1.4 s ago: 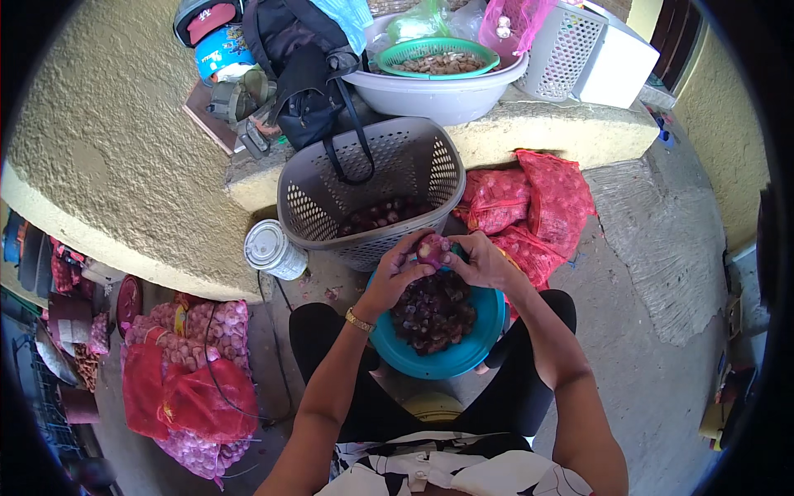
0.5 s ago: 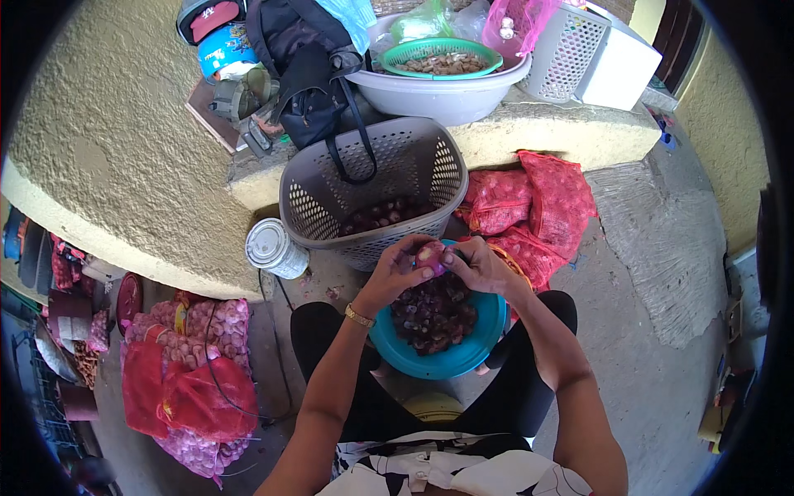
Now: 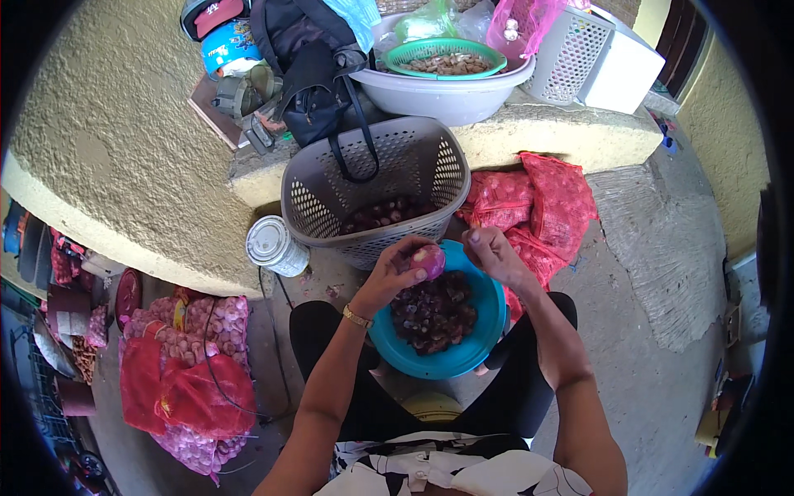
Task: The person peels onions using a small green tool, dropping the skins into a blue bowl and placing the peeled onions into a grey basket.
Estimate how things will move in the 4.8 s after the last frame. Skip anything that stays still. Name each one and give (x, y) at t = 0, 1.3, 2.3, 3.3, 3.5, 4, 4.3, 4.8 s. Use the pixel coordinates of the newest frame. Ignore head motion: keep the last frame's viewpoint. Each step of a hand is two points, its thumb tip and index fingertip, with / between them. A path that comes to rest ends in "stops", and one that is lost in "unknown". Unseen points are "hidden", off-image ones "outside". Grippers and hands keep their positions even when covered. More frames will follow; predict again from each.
peeled purple onion: (428, 260) (371, 216) hidden hidden hidden hidden hidden hidden
green utility knife: hidden (482, 294) (485, 259) (517, 319) hidden hidden hidden hidden
left hand: (428, 275)/(434, 242) (361, 205)/(379, 219) (416, 225)/(432, 226) (431, 228)/(451, 231) (427, 229)/(446, 232) stops
right hand: (465, 236)/(462, 260) (464, 310)/(463, 296) (481, 266)/(487, 263) (513, 289)/(516, 285) (508, 278)/(516, 276) (505, 288)/(515, 283) (502, 279)/(512, 274) (496, 303)/(502, 297)

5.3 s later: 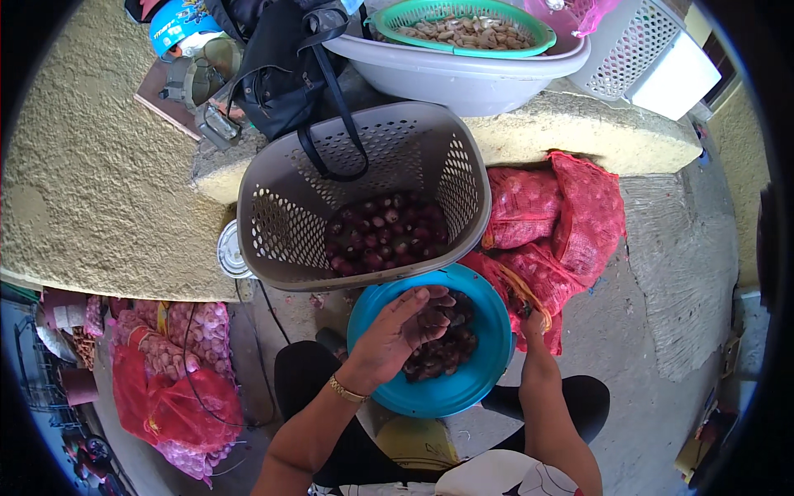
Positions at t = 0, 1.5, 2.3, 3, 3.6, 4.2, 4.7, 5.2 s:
green utility knife: hidden (461, 269) (460, 265) (482, 274) (457, 274) stops
red mesh onion sack with yellow drawstring: (527, 288) (533, 292) (530, 287) (546, 294) (524, 290) stops
left hand: (415, 293)/(441, 292) (436, 310)/(446, 303) (446, 313)/(453, 295) (446, 313)/(455, 301) (435, 315)/(446, 303) (435, 319)/(444, 306) (438, 321)/(448, 308) (440, 320)/(451, 308)
right hand: (521, 310)/(527, 306) (525, 258)/(499, 238) (513, 301)/(514, 300) (508, 320)/(513, 325) (557, 283)/(560, 285) (527, 324)/(535, 326) (509, 297)/(525, 296) (503, 303)/(508, 298)

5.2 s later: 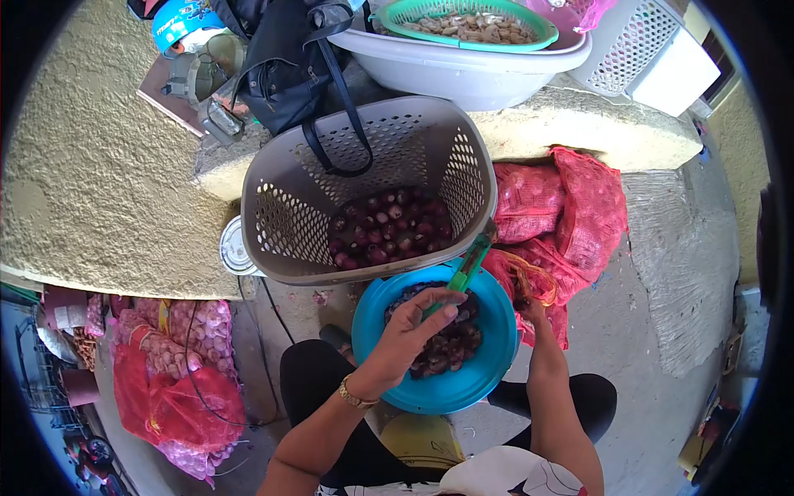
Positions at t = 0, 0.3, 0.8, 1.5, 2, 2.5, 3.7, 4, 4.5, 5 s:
green utility knife: (466, 267) (470, 265) (466, 269) (476, 304) (478, 311) (473, 311) (472, 303) (463, 308) (469, 321) (481, 321)
dark red onion: hidden hidden hidden (441, 304) (413, 286) (406, 288) (429, 304) (416, 296) (425, 303) (440, 310)
left hand: (454, 311)/(464, 299) (451, 306)/(463, 297) (444, 297)/(459, 307) (445, 330)/(446, 280) (400, 296)/(404, 253) (382, 278)/(413, 266) (405, 281)/(439, 277) (387, 273)/(418, 270) (411, 290)/(422, 283) (440, 339)/(443, 295)
right hand: (512, 300)/(517, 295) (544, 290)/(547, 296) (464, 279)/(449, 273) (489, 295)/(448, 291) (473, 316)/(453, 299) (473, 297)/(457, 293) (439, 286)/(438, 273) (431, 290)/(427, 281) (435, 311)/(431, 279) (444, 317)/(440, 301)

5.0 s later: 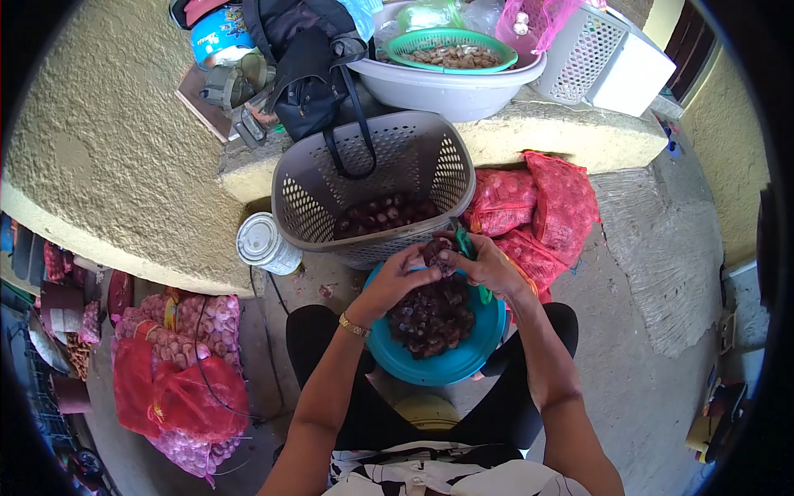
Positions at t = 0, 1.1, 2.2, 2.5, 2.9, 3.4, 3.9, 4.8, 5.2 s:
green utility knife: (470, 258) (472, 261) (452, 249) (448, 253) (451, 247) (461, 255) (456, 268) (452, 252) (463, 256)
dark red onion: (438, 254) (411, 240) (416, 244) (419, 247) (420, 248) (423, 244) (400, 235) (414, 258) (418, 262)
left hand: (440, 277)/(439, 248) (404, 239)/(403, 230) (384, 231)/(421, 227) (383, 229)/(428, 227) (394, 233)/(428, 227) (405, 236)/(430, 230) (374, 226)/(402, 218) (392, 229)/(423, 243) (401, 231)/(429, 250)
right hand: (442, 253)/(437, 247) (441, 265)/(444, 261) (424, 252)/(430, 240) (419, 262)/(423, 227) (425, 243)/(426, 235) (446, 229)/(443, 231) (437, 298)/(433, 279) (432, 281)/(444, 241) (426, 286)/(456, 260)

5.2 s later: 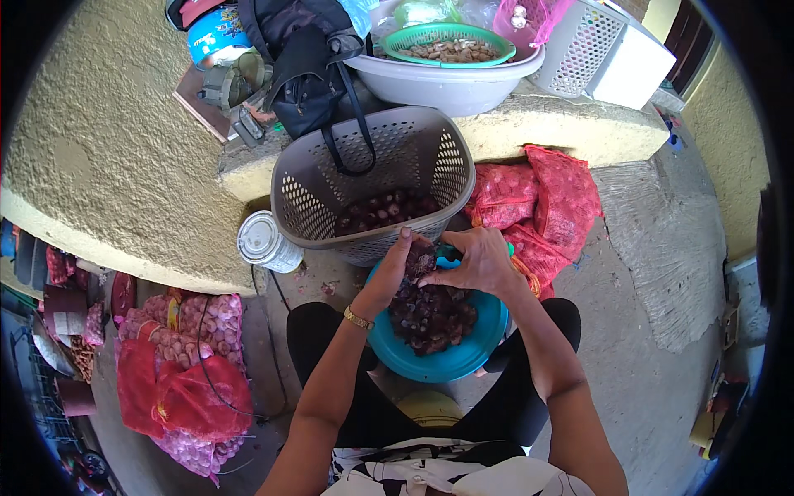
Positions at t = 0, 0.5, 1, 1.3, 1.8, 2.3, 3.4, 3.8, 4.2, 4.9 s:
green utility knife: (464, 252) (462, 252) (455, 253) (446, 258) (447, 256) (452, 257) (445, 257) (442, 258) (445, 257) (449, 256)
left hand: (401, 227)/(430, 246) (404, 230)/(429, 253) (395, 229)/(424, 246) (384, 230)/(417, 240) (402, 234)/(427, 239) (405, 226)/(431, 237) (401, 231)/(426, 237) (390, 228)/(414, 225) (400, 228)/(427, 230) (403, 228)/(435, 235)
right hand: (427, 282)/(458, 255) (426, 285)/(453, 253) (418, 275)/(454, 256) (417, 273)/(442, 252) (418, 271)/(441, 254) (423, 272)/(442, 253) (414, 275)/(441, 252) (415, 269)/(437, 252) (420, 270)/(440, 247) (425, 276)/(442, 251)

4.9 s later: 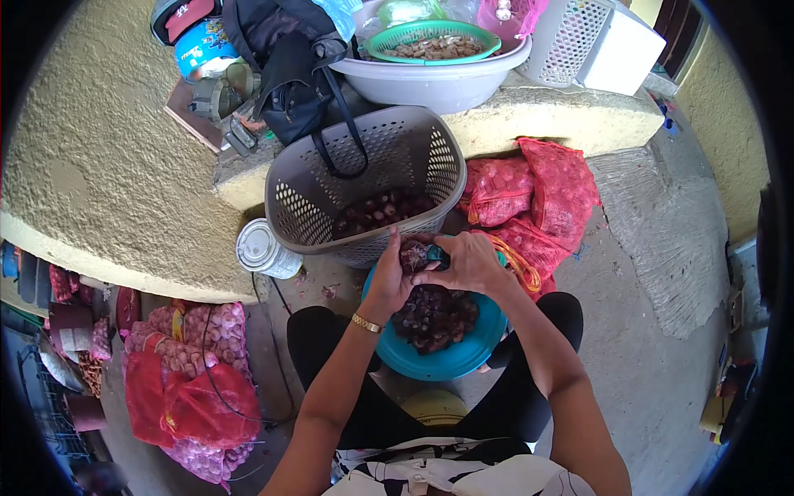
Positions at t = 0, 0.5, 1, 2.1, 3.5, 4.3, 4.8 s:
green utility knife: (443, 254) (434, 256) (443, 255) (458, 266) (456, 243) (459, 235) (476, 242)
dark red onion: (413, 255) (405, 247) (412, 253) (403, 246) (415, 245) (414, 239) (415, 234)
left hand: (395, 228)/(429, 234) (374, 235)/(405, 224) (389, 223)/(427, 230) (372, 228)/(405, 227) (396, 231)/(417, 221) (424, 249)/(416, 218) (416, 245)/(415, 217)
right hand: (419, 276)/(436, 249) (410, 271)/(430, 249) (420, 273)/(446, 256) (426, 283)/(437, 259) (432, 252)/(433, 236) (437, 244)/(443, 233) (446, 238)/(442, 230)

